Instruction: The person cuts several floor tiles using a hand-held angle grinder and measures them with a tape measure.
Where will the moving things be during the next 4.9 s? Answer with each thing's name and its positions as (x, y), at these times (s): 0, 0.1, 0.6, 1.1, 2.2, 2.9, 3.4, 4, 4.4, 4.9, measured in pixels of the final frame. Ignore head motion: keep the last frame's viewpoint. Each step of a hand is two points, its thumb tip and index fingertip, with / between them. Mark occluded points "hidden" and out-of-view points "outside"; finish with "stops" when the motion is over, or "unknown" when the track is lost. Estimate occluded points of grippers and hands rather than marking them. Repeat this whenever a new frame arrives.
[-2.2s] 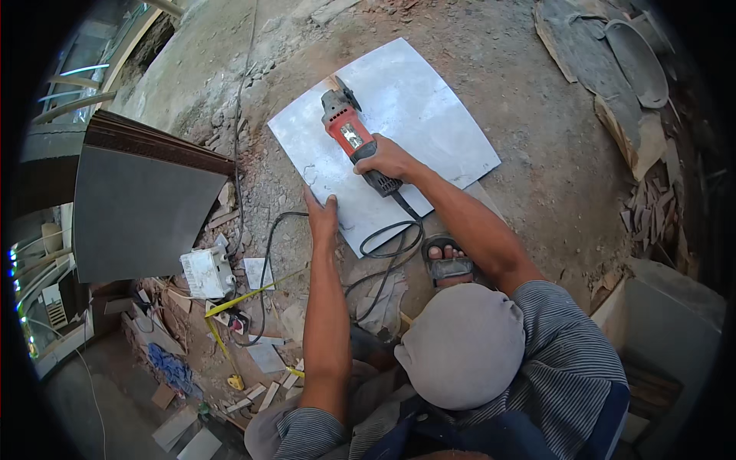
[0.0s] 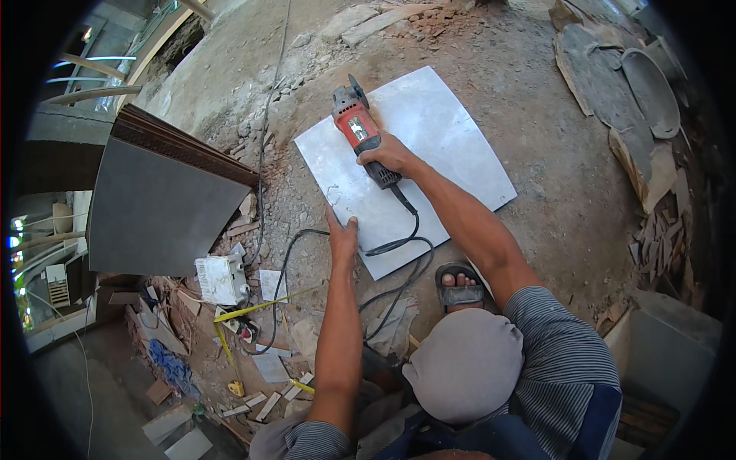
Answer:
red and black angle grinder: (360, 131) (360, 129) (358, 131) (358, 127) (381, 166) (386, 174) (360, 133) (361, 133) (372, 151) (380, 166)
right hand: (361, 163)/(367, 148) (360, 160)/(365, 144) (360, 163)/(364, 148) (357, 156)/(359, 145) (384, 200)/(389, 179) (389, 207)/(394, 186) (360, 162)/(363, 146) (360, 164)/(362, 150) (372, 183)/(377, 165) (383, 201)/(388, 180)

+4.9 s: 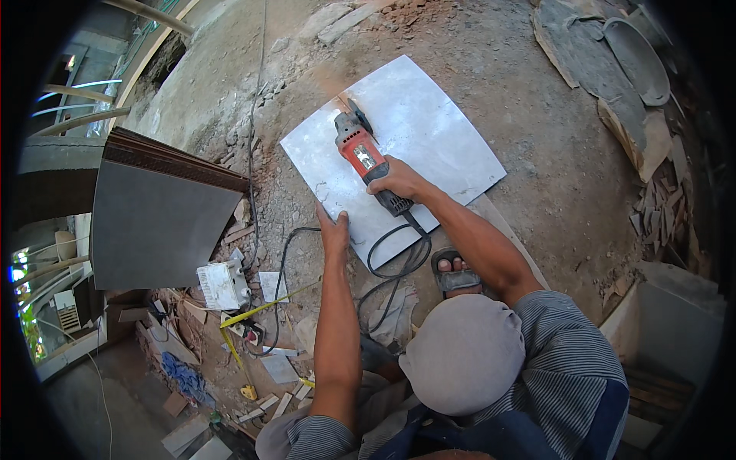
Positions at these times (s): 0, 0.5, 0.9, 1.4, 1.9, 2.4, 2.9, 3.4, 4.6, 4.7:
red and black angle grinder: (365, 159) (378, 175) (359, 147) (340, 123) (339, 122) (344, 129) (343, 127) (353, 140) (356, 143) (358, 145)
right hand: (370, 192)/(374, 172) (384, 209)/(388, 187) (365, 179)/(367, 161) (343, 152)/(345, 140) (340, 149)/(343, 140) (349, 160)/(351, 146) (346, 156)/(350, 148) (359, 172)/(360, 154) (363, 177)/(364, 161) (365, 179)/(366, 163)

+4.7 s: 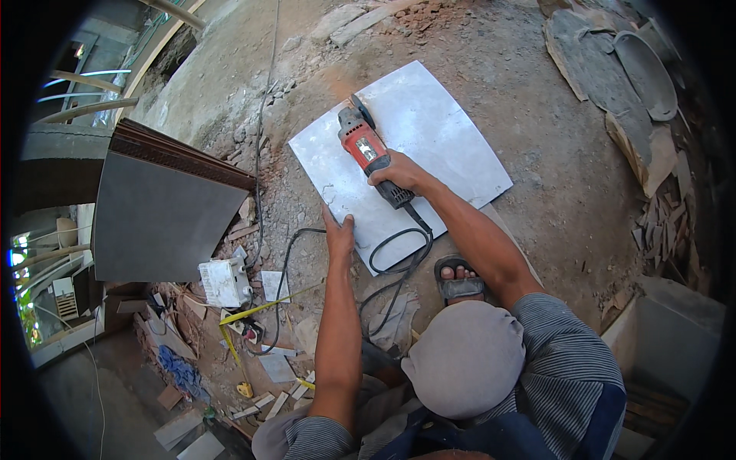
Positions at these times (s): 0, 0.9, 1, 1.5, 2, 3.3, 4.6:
red and black angle grinder: (367, 149) (376, 162) (380, 168) (380, 168) (383, 174) (386, 179) (519, 148)
right hand: (372, 183)/(374, 167) (381, 197)/(385, 178) (384, 201)/(388, 181) (385, 203)/(389, 183) (388, 208)/(392, 187) (391, 212)/(394, 191) (519, 183)/(508, 171)

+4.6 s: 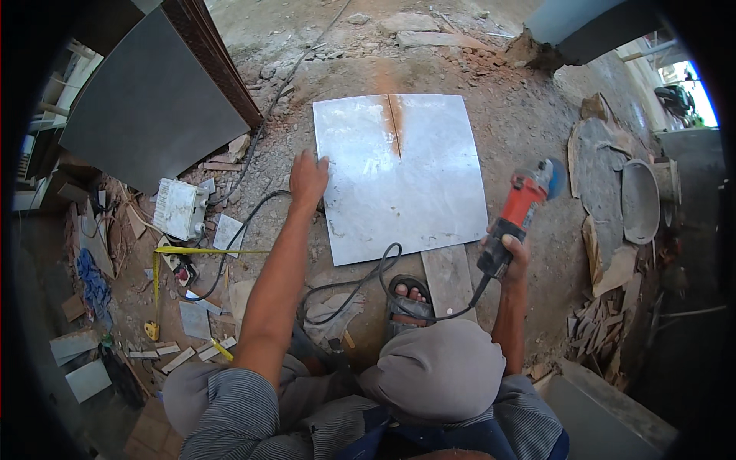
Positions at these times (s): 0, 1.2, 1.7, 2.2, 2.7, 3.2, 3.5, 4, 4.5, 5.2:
red and black angle grinder: (517, 210) (539, 265) (535, 260) (519, 222) (426, 140) (412, 121) (410, 120) (409, 120) (408, 120) (410, 128)
large white square tile: (401, 172) (394, 148) (388, 143) (426, 180) stops
left hand: (327, 160)/(312, 149) (340, 65)/(323, 83) (300, 107)/(298, 124) (347, 202)/(358, 210) (351, 215)/(355, 220) stops
right hand: (506, 238)/(498, 224) (529, 285)/(517, 277) (525, 282)/(516, 272) (506, 252)/(505, 236) (416, 168)/(422, 157) (398, 146)/(407, 138) (397, 144)/(405, 137) unknown

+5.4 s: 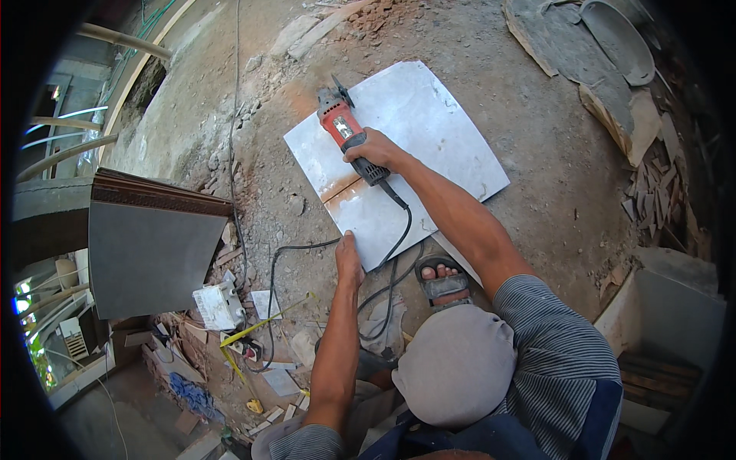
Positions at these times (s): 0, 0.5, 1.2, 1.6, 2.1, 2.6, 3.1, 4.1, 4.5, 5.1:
red and black angle grinder: (344, 129) (349, 135) (357, 146) (361, 152) (366, 159) (373, 168) (379, 176) (390, 193) (375, 168) (341, 124)
right hand: (348, 160)/(354, 145) (353, 166)/(358, 150) (363, 178)/(367, 160) (366, 185)/(372, 167) (371, 193)/(377, 173) (378, 203)/(382, 181) (383, 211)/(388, 190) (395, 229)/(399, 206) (381, 204)/(384, 182) (341, 157)/(346, 145)

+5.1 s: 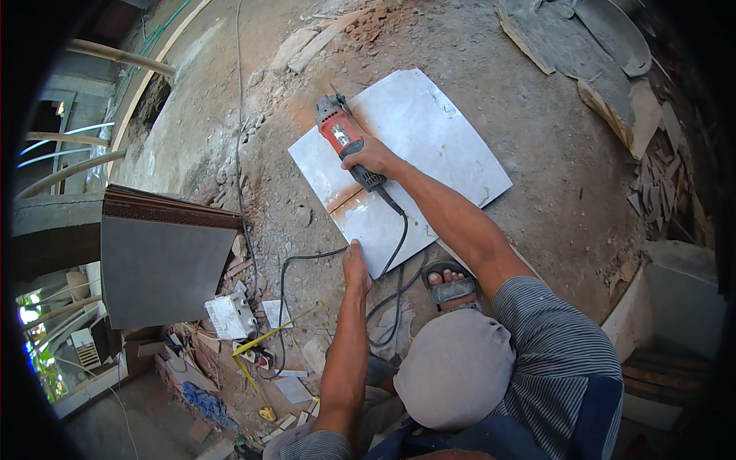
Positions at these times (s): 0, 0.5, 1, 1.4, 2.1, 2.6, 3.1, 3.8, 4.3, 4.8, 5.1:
red and black angle grinder: (343, 136) (342, 136) (340, 132) (350, 142) (344, 135) (359, 153) (362, 154) (372, 167) (391, 190) (352, 139) (347, 134)
right hand: (344, 167)/(349, 156) (347, 168)/(351, 152) (344, 162)/(347, 149) (354, 173)/(356, 159) (347, 163)/(351, 150) (367, 183)/(370, 165) (370, 185)/(373, 167) (380, 199)/(382, 181) (397, 223)/(400, 201) (359, 168)/(362, 157) (354, 161)/(357, 151)

